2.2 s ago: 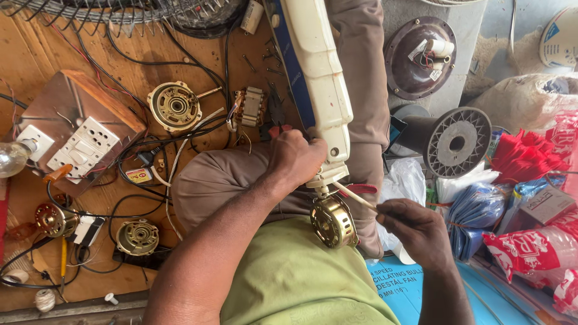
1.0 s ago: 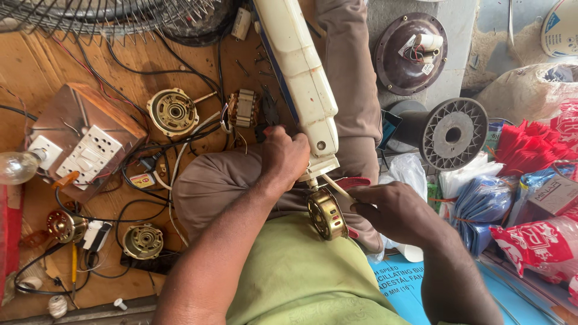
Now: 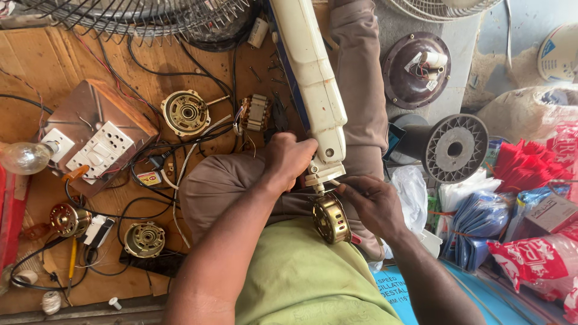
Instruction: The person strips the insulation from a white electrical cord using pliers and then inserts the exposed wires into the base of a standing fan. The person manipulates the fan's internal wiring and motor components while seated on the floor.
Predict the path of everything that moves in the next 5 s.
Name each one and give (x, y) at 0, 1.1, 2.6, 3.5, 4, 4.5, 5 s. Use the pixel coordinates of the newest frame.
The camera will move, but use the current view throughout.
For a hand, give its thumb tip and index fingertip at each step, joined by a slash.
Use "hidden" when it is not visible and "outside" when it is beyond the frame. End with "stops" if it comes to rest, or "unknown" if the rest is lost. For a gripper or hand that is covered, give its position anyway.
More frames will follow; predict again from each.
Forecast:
cream and blue fan stand with brass motor housing: (312, 81) (311, 80) (305, 84) (309, 80) (332, 72) (333, 82) (322, 72)
white cord sleeve: (338, 185) (338, 182) hidden hidden (322, 125) (321, 130) (316, 132)
left hand: (311, 145)/(305, 155) (303, 151)/(305, 156) (300, 148)/(301, 138) (299, 144)/(299, 138) (321, 128)/(322, 122) (318, 131)/(317, 122) (307, 111)/(300, 101)
right hand: (342, 189)/(340, 183) (341, 186)/(339, 182) (328, 168)/(321, 141) (316, 155)/(338, 116) (369, 169)/(355, 148) (353, 197)/(347, 147) (337, 203)/(340, 148)

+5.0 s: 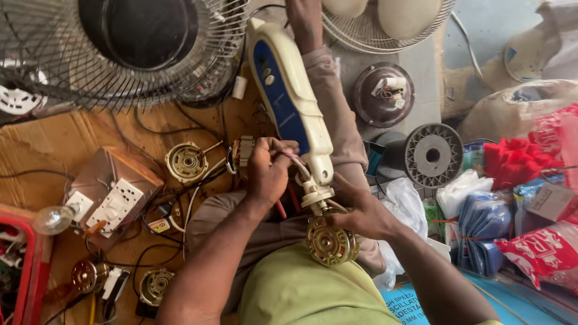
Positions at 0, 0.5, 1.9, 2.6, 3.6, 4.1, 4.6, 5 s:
white cord sleeve: (300, 165) (299, 167) (251, 186) (255, 195) (270, 186) (276, 186) (286, 181) (288, 180)
left hand: (288, 150)/(281, 143) (303, 177)/(296, 155) (246, 193)/(251, 178) (245, 198)/(252, 195) (267, 186)/(272, 186) (278, 192)/(277, 182) (286, 183)/(285, 175) (286, 184)/(286, 175)
right hand: (329, 223)/(323, 175) (330, 225)/(330, 176) (298, 179)/(290, 167) (281, 183)/(273, 180) (291, 182)/(283, 177) (294, 184)/(285, 180) (298, 182)/(288, 171) (305, 180)/(298, 174)

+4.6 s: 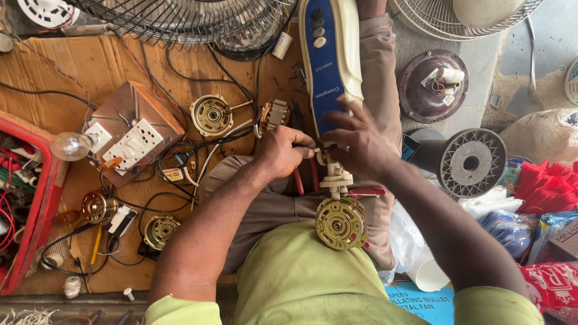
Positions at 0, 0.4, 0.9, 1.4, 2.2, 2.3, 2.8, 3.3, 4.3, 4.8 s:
white cord sleeve: (314, 151) (316, 151) (302, 164) (288, 176) (287, 165) (286, 163) (286, 155) (273, 153) (265, 134) (263, 117)
left hand: (314, 153)/(315, 144) (313, 153)/(315, 145) (320, 153)/(324, 145) (353, 174)/(350, 157) (336, 188)/(345, 182) (336, 187)/(347, 185) (321, 151)/(323, 140) (327, 148)/(318, 145) (313, 135)/(313, 137) (311, 132)/(307, 122)
right hand: (328, 155)/(321, 140) (333, 154)/(328, 147) (334, 151)/(327, 146) (342, 159)/(331, 144) (332, 166)/(324, 140) (332, 164)/(323, 140) (333, 146)/(328, 137) (344, 145)/(329, 136) (327, 150)/(325, 139) (328, 148)/(325, 140)

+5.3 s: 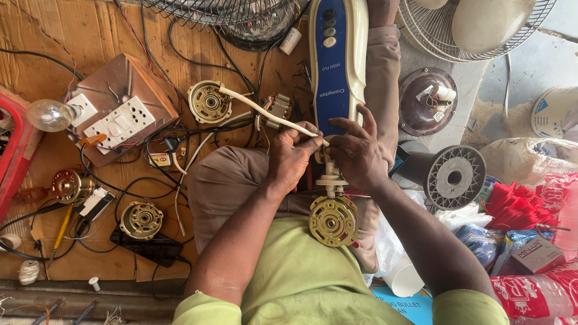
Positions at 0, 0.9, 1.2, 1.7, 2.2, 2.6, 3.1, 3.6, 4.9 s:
cream and blue fan stand with brass motor housing: (337, 88) (337, 89) (338, 89) (340, 91) (337, 90) (335, 91) (339, 93) (340, 96) (355, 89)
white cord sleeve: (273, 117) (280, 104) (289, 107) (316, 129) (365, 186) (376, 197) (376, 210) (418, 206) (386, 152)
left hand: (320, 141)/(319, 134) (322, 140)/(319, 121) (328, 143)/(329, 122) (333, 151)/(330, 147) (332, 154)/(332, 149) (332, 151)/(334, 155) (337, 149)/(336, 158) (352, 151)/(347, 154) (372, 147)/(370, 127)
right hand: (330, 152)/(329, 144) (332, 152)/(331, 146) (331, 156)/(331, 146) (313, 143)/(295, 119) (374, 209)/(356, 189) (387, 230)/(378, 216) (390, 239)/(385, 232) (400, 200)/(401, 193) (386, 157)/(389, 137)

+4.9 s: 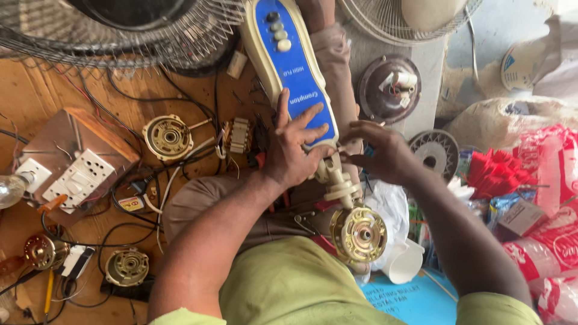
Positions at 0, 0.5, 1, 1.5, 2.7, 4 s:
white cord sleeve: (348, 153) (341, 148) (328, 141) (332, 148) (334, 154) (388, 156)
left hand: (332, 152)/(327, 131) (329, 148)/(322, 127) (322, 147)/(322, 128) (321, 152)/(320, 129) (315, 153)/(309, 151) (323, 147)/(313, 146)
right hand: (349, 159)/(348, 137) (344, 155)/(343, 147) (337, 146)/(338, 147) (339, 146)/(340, 153) (335, 156)/(335, 148) (340, 144)/(338, 142)

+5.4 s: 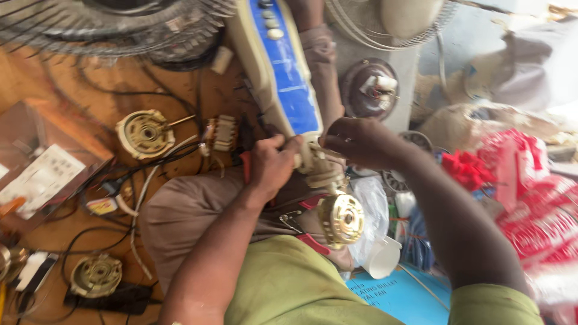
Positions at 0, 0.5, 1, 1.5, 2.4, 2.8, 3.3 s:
cream and blue fan stand with brass motor housing: (287, 87) (280, 97) (279, 91) (278, 93) (285, 91) (292, 89) (282, 92)
white cord sleeve: hidden (342, 185) (332, 192) (329, 188) (337, 184) (376, 169) (345, 206)
left hand: (300, 137)/(295, 149) (287, 140)/(292, 146) (285, 140)/(289, 144) (285, 140)/(290, 142) (289, 140)/(292, 142) (297, 143)/(304, 139) (290, 148)/(293, 144)
right hand: (325, 145)/(332, 140) (371, 211)/(378, 198) (337, 220)/(346, 215) (333, 214)/(342, 206) (351, 210)/(360, 201) (415, 191)/(429, 175) (370, 250)/(381, 239)

